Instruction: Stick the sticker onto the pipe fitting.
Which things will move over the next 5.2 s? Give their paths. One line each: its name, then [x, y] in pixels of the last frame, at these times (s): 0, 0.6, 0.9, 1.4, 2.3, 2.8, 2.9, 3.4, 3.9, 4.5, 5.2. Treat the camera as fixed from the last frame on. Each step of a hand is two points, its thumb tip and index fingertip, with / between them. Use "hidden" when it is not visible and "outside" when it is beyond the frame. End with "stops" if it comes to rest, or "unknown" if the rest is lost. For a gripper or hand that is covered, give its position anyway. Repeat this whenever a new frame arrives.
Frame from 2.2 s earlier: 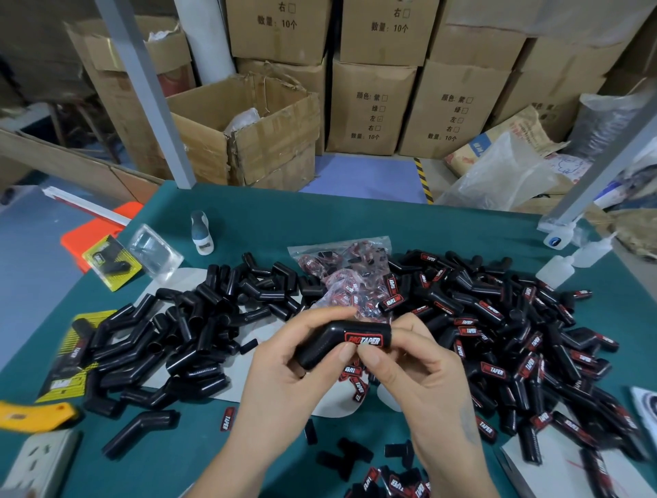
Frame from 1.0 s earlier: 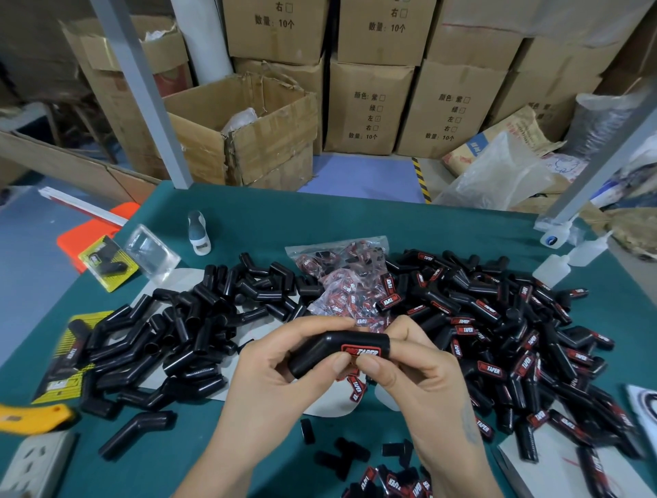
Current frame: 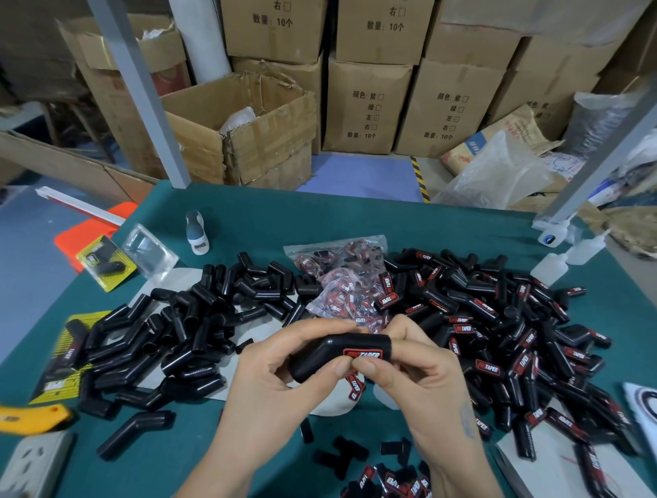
left hand: [345, 356]/[349, 320] [346, 357]/[350, 322] [341, 360]/[348, 324] [340, 362]/[347, 328] [351, 357]/[347, 330] [349, 361]/[342, 335] [348, 361]/[343, 336] [345, 361]/[349, 337] [345, 364]/[350, 337] [343, 355]/[351, 328] [336, 350]/[348, 322]
right hand: [359, 361]/[346, 351] [355, 364]/[345, 348] [354, 367]/[343, 347] [356, 364]/[343, 352] [366, 360]/[344, 361] [368, 365]/[345, 364] [368, 365]/[347, 365] [368, 366]/[346, 368] [368, 365]/[346, 367] [361, 360]/[342, 359] [363, 349]/[344, 351]

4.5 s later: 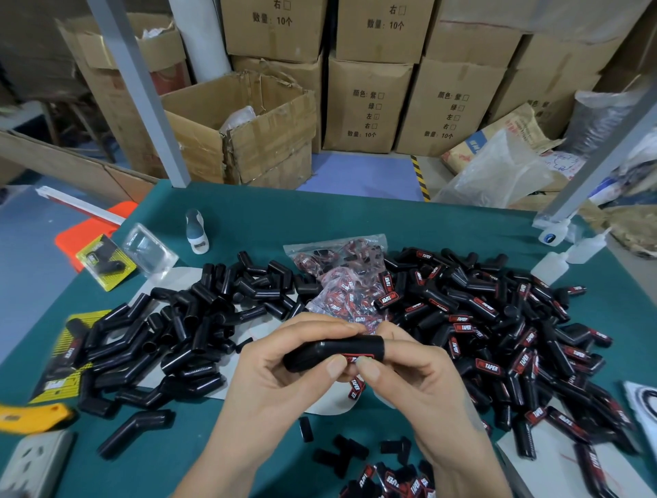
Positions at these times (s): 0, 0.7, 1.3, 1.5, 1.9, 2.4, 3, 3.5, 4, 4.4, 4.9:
black bent pipe fitting with red sticker: [333, 349] [328, 342] [331, 338] [330, 337] [332, 339] [330, 340] [333, 331] [322, 332] [319, 336] [315, 339] [322, 350]
left hand: [342, 354]/[350, 327] [334, 349]/[347, 321] [336, 346]/[347, 314] [333, 343]/[346, 313] [337, 347]/[350, 316] [333, 346]/[344, 315] [334, 343]/[349, 333] [341, 345]/[350, 326] [347, 353]/[348, 341] [340, 354]/[352, 331] [334, 353]/[345, 333]
right hand: [360, 359]/[341, 358] [362, 348]/[343, 350] [353, 343]/[339, 335] [364, 339]/[343, 341] [350, 347]/[341, 337] [368, 342]/[343, 346] [368, 341]/[342, 344] [362, 344]/[349, 374] [361, 344]/[366, 388] [362, 341]/[350, 384] [354, 351]/[345, 375]

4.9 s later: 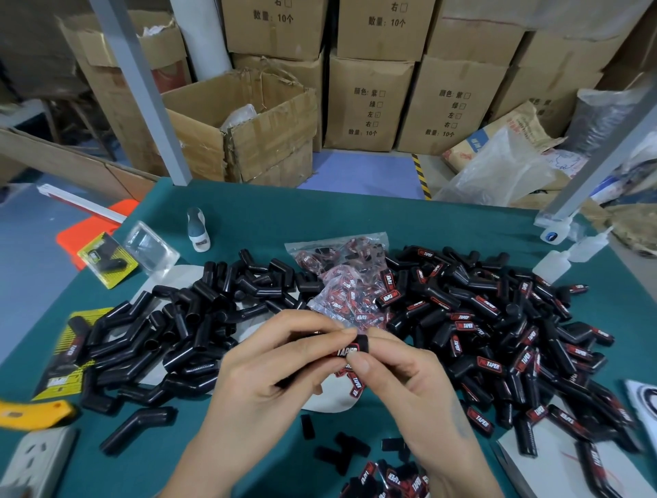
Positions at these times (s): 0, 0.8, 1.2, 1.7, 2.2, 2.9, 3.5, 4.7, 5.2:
black bent pipe fitting with red sticker: [324, 347] [323, 346] [329, 347] [337, 351] [337, 344] [337, 341] [329, 339] [321, 355] [323, 344]
left hand: [336, 350]/[348, 330] [336, 347]/[345, 326] [333, 354]/[355, 323] [337, 356]/[363, 323] [341, 340]/[346, 326] [341, 347]/[328, 324] [337, 344]/[332, 323] [341, 337]/[361, 325] [342, 344]/[349, 332]
right hand: [357, 348]/[348, 372] [378, 335]/[347, 364] [365, 341]/[358, 380] [351, 350]/[345, 342] [357, 350]/[346, 349] [370, 338]/[346, 323] [376, 335]/[359, 358] [365, 335]/[345, 369] [372, 327]/[367, 382]

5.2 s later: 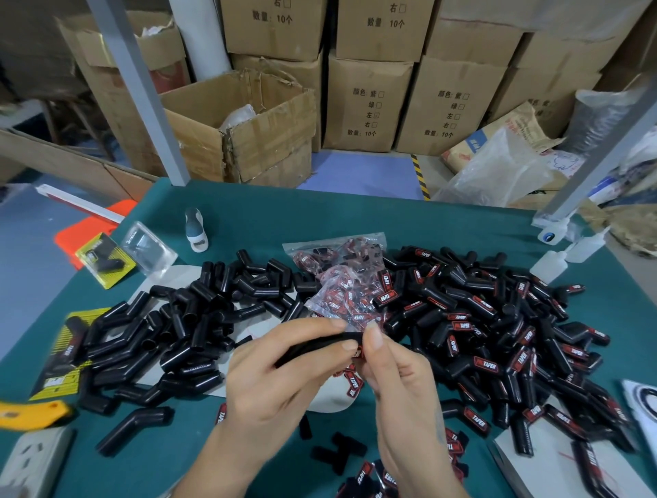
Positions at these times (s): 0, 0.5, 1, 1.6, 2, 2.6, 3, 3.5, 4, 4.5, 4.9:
black bent pipe fitting with red sticker: [318, 344] [316, 344] [321, 337] [327, 345] [324, 343] [322, 337] [324, 342] [328, 346] [330, 345] [337, 344] [335, 339]
left hand: [337, 343]/[344, 332] [345, 348]/[345, 331] [329, 342]/[355, 320] [314, 344]/[356, 318] [332, 349]/[342, 324] [331, 350]/[321, 316] [333, 351]/[330, 320] [336, 348]/[328, 323] [341, 350]/[332, 319] [342, 351]/[346, 327] [332, 351]/[344, 314]
right hand: [367, 326]/[362, 381] [365, 333]/[361, 393] [371, 327]/[391, 383] [360, 334]/[370, 391] [354, 343]/[340, 341] [386, 325]/[364, 378] [366, 339]/[356, 379] [349, 361]/[334, 341] [357, 351]/[337, 347] [342, 351]/[335, 335] [351, 339]/[338, 328]

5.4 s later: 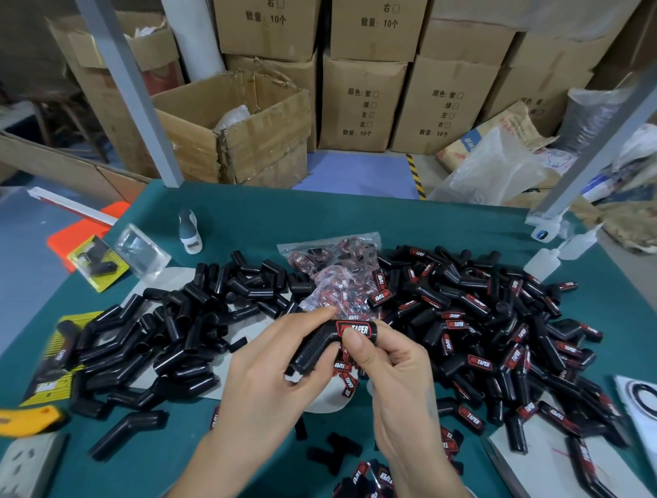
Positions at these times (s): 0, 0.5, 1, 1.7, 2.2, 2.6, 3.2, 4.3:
black bent pipe fitting with red sticker: [328, 335] [321, 333] [328, 332] [326, 331] [335, 339] [327, 337] [334, 339] [456, 343]
left hand: [330, 343]/[329, 310] [326, 342]/[326, 310] [323, 341]/[328, 316] [325, 340]/[329, 316] [327, 341]/[338, 310] [326, 344]/[333, 309] [331, 350]/[327, 324] [376, 367]/[386, 347]
right hand: [346, 332]/[332, 330] [355, 326]/[347, 367] [366, 328]/[343, 355] [352, 332]/[330, 324] [338, 348]/[325, 327] [347, 339]/[327, 328] [347, 339]/[330, 325] [468, 354]/[470, 336]

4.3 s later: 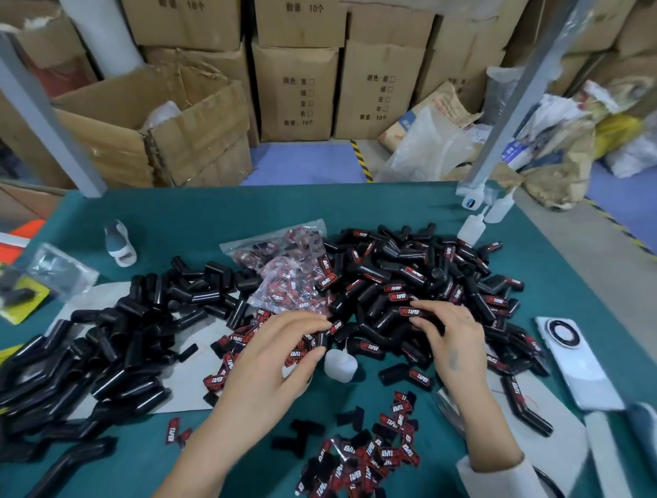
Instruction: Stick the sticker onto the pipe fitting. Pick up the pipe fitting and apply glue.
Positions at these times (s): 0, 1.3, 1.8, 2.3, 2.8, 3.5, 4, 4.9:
plain black bent pipe fitting: hidden [216, 302] [243, 348] [256, 348] [229, 316] [237, 316] [239, 316] [274, 359]
white glue bottle with thin nozzle: [340, 365] [340, 365] [340, 365] [340, 365] [340, 365] [356, 306] [375, 296] [333, 308]
left hand: [321, 348]/[330, 327] [209, 308]/[202, 275] [209, 345]/[195, 286] [255, 336]/[251, 305] [243, 324]/[245, 295] [243, 326]/[232, 300] [243, 324]/[245, 289] [291, 333]/[294, 316]
right hand: [412, 321]/[412, 304] [244, 358]/[226, 341] [248, 372]/[271, 330] [257, 378]/[279, 360] [344, 379]/[357, 342] [349, 322]/[353, 283] [364, 301]/[365, 277] [327, 319]/[338, 295]

